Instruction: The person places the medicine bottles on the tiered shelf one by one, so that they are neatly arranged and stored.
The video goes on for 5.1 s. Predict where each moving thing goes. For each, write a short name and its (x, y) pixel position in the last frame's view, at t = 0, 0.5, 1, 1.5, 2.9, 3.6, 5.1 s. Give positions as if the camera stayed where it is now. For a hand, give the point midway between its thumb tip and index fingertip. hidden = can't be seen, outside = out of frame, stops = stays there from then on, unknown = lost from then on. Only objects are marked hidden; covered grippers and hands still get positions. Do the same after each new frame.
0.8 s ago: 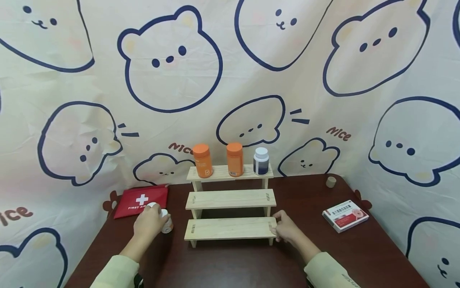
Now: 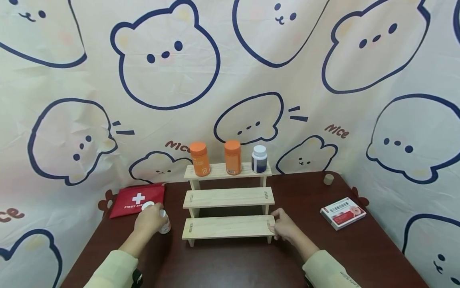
small white medicine bottle: (164, 222) (161, 216) (165, 207) (174, 196) (199, 192) stops
left hand: (159, 215) (157, 209) (159, 200) (171, 186) (199, 183) (183, 175) (158, 198)

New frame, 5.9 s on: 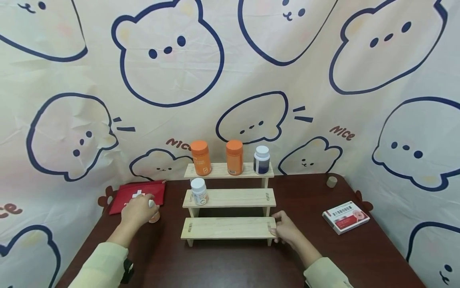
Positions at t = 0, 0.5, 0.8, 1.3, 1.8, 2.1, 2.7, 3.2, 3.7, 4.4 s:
white medicine bottle with orange label: (153, 213) (153, 212) (155, 213) (156, 214) (152, 215) (154, 221) (172, 224) (205, 227) (226, 207) (238, 197)
left hand: (150, 204) (148, 205) (151, 206) (151, 207) (149, 209) (152, 213) (168, 216) (196, 219) (215, 199) (231, 189)

